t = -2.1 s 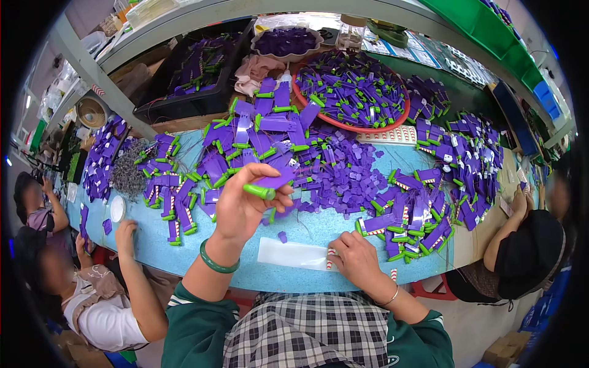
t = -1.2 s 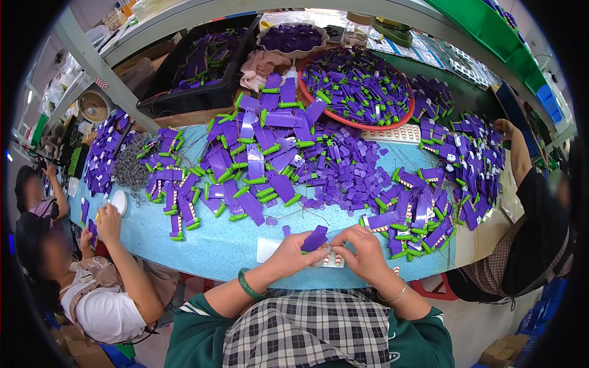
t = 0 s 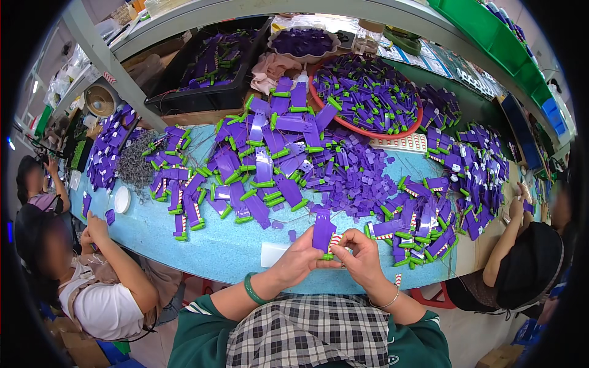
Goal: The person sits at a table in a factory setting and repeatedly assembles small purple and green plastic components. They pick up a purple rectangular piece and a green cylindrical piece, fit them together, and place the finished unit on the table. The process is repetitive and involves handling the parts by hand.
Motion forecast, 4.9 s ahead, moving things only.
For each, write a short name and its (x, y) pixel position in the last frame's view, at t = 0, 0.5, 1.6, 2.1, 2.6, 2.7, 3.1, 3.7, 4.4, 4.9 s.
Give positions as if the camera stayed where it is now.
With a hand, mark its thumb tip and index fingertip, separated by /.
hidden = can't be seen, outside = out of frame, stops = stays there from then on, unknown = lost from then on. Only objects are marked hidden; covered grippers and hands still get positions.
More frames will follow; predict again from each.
purple toy wing with green cylinder: (323, 235) (326, 243) (326, 252) (335, 268) (352, 248) (366, 224) (351, 233) (346, 234) (322, 249) (319, 253)
small purple wing insert with green tip: hidden hidden hidden hidden hidden hidden (305, 165) (326, 224) (334, 247) hidden
red and white striped sticker: (334, 244) (338, 247) (335, 249) (345, 267) (371, 234) (376, 227) (361, 234) (354, 234) (326, 243) (305, 231)
left hand: (325, 249)/(335, 229) (335, 255)/(340, 242) (322, 255)/(322, 254) (321, 264)/(324, 268) (341, 249)/(342, 243) (339, 216)/(337, 209) (313, 188)/(314, 183) (318, 226)/(324, 218) (327, 253)/(329, 247) (321, 262)/(319, 259)
right hand: (332, 248)/(336, 246) (339, 247)/(346, 251) (338, 245)/(332, 238) (328, 250)/(327, 261) (350, 249)/(352, 238) (359, 237)/(360, 232) (355, 243)/(351, 231) (348, 245)/(352, 226) (331, 263)/(331, 242) (340, 250)/(346, 247)

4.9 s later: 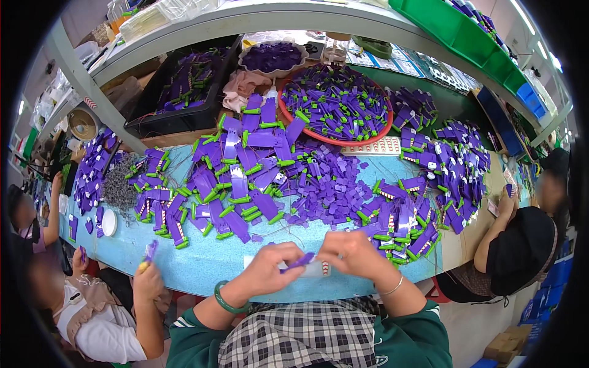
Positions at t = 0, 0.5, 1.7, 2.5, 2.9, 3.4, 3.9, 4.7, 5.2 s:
purple toy wing with green cylinder: (299, 262) (250, 229) (320, 269) hidden hidden hidden hidden hidden hidden
purple toy wing with green cylinder: hidden hidden (267, 206) (265, 240) (302, 252) (300, 250) (302, 250) (299, 251) (299, 242)
red and white striped sticker: (283, 242) (258, 231) (325, 272) hidden hidden hidden hidden hidden hidden
red and white striped sticker: (326, 268) (326, 268) hidden (324, 264) (320, 271) (319, 271) (318, 270) (318, 252) (312, 249)
left hand: (301, 271)/(299, 268) (249, 225)/(255, 220) (324, 262)/(324, 257) (248, 234)/(271, 218) (308, 255)/(311, 244) (305, 253)/(309, 250) (306, 254)/(312, 250) (313, 259)/(313, 261) (301, 249)/(307, 233)
right hand: (319, 258)/(325, 254) (335, 211)/(339, 207) (324, 248)/(329, 247) (326, 262)/(327, 254) (323, 261)/(324, 258) (322, 259)/(324, 254) (321, 260)/(321, 255) (327, 249)/(329, 239) (312, 255)/(316, 253)

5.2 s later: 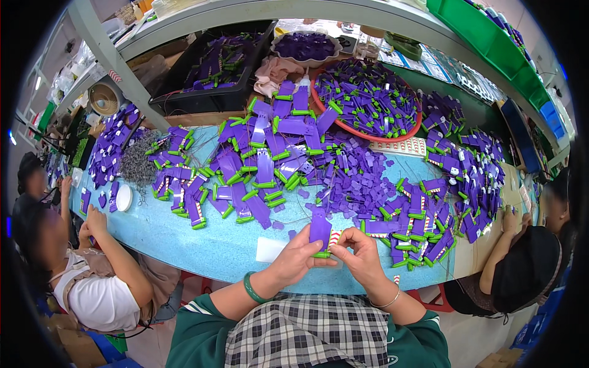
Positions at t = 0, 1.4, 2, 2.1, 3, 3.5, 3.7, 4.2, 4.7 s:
purple toy wing with green cylinder: (320, 233) (326, 249) (331, 249) (320, 253) (332, 261) (378, 221) (375, 221) (365, 221) (347, 216)
small purple wing insert with green tip: hidden hidden hidden hidden hidden hidden hidden (347, 213) (330, 219)
red and white striped sticker: (333, 240) (332, 255) (331, 251) (331, 250) (340, 255) (387, 222) (385, 221) (375, 221) (356, 216)
left hand: (322, 240)/(329, 224) (324, 243)/(336, 254) (332, 261)/(327, 250) (324, 255)/(321, 249) (322, 260)/(323, 260) (345, 200)/(344, 197) (340, 207)/(340, 203) (344, 219)/(342, 216) (325, 223)/(329, 212)
right hand: (332, 247)/(336, 246) (326, 255)/(333, 244) (346, 239)/(331, 227) (347, 238)/(333, 227) (341, 269)/(342, 276) (375, 229)/(378, 216) (372, 230)/(374, 215) (365, 235)/(366, 213) (346, 230)/(344, 214)

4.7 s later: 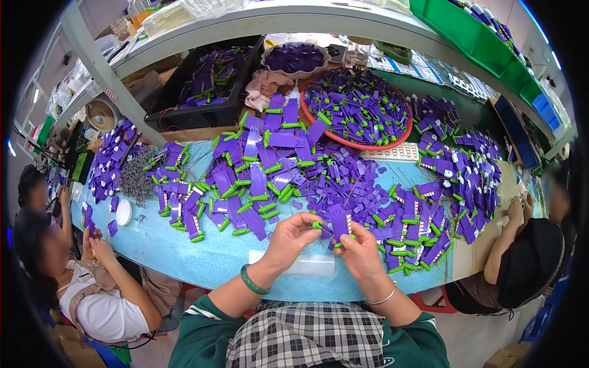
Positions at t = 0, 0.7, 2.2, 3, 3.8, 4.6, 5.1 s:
purple toy wing with green cylinder: (341, 225) (321, 254) (323, 255) (387, 245) hidden hidden hidden
purple toy wing with green cylinder: hidden (253, 220) (253, 220) (253, 220) (247, 241) (306, 212) (286, 199)
nearly empty white sticker sheet: (294, 264) (294, 264) (294, 264) (294, 264) (373, 316) hidden hidden
small purple wing insert with green tip: (323, 229) (331, 252) hidden hidden hidden hidden hidden
red and white striped sticker: (349, 224) (329, 249) hidden hidden hidden hidden hidden
left hand: (319, 233)/(322, 222) (328, 258)/(329, 250) (326, 261)/(325, 256) (290, 246)/(294, 231) (251, 233)/(256, 238) (304, 198)/(312, 199) (290, 202)/(292, 194)
right hand: (340, 238)/(338, 223) (332, 267)/(331, 245) (330, 254)/(334, 251) (394, 225)/(397, 226) (389, 315)/(387, 310) (376, 345)/(386, 341) (402, 198)/(399, 190)

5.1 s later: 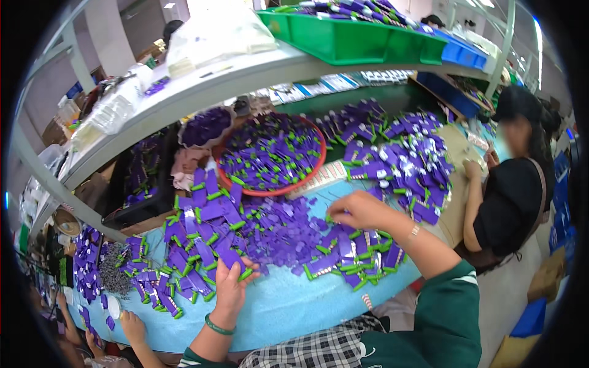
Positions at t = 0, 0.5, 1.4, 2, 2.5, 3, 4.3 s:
purple toy wing with green cylinder: (233, 261) (195, 283) (260, 305) (255, 309) (259, 305) (260, 304) (264, 297)
full sheet of red striped stickers: (318, 179) (311, 185) (297, 298) (280, 304) (282, 310) (272, 319) hidden
left hand: (237, 262)/(237, 255) (198, 282)/(193, 270) (275, 303)/(273, 303) (272, 306)/(268, 306) (273, 304)/(274, 305) (271, 303)/(273, 301) (270, 303)/(275, 290)
right hand: (337, 220)/(333, 213) (331, 188)/(329, 186) (282, 301)/(282, 293) (295, 302)/(304, 299) (297, 303)/(296, 296) (277, 316)/(279, 314) (278, 303)/(282, 300)

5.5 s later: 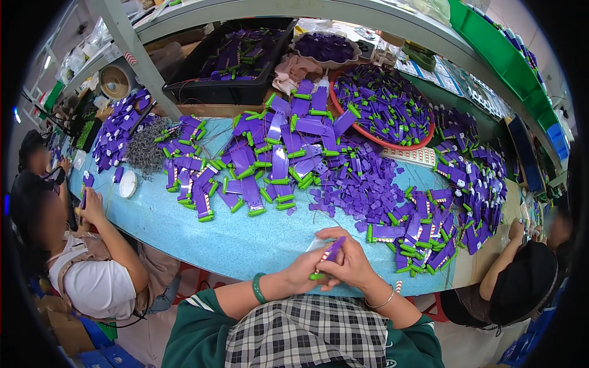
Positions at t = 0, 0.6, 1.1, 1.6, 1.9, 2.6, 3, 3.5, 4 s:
purple toy wing with green cylinder: (329, 258) (321, 256) (331, 274) (338, 260) (375, 228) (343, 236) (346, 236) (338, 268) (327, 260)
small purple wing insert with green tip: hidden hidden hidden hidden hidden (330, 243) (329, 230) (333, 263) hidden
red and white striped sticker: (325, 257) (331, 252) (342, 272) (347, 256) (384, 231) (352, 233) (357, 235) (342, 265) hidden
left hand: (329, 243)/(338, 262) (321, 254)/(321, 251) (320, 269)/(321, 274) (331, 260)/(333, 257) (344, 211)/(340, 205) (335, 236)/(341, 233) (327, 236)/(327, 225) (328, 264)/(333, 258) (331, 269)/(331, 264)
right hand: (319, 264)/(325, 239) (343, 245)/(334, 235) (327, 251)/(327, 261) (352, 264)/(351, 264) (368, 239)/(371, 230) (348, 245)/(346, 229) (350, 246)/(353, 228) (346, 274)/(337, 261) (336, 270)/(334, 259)

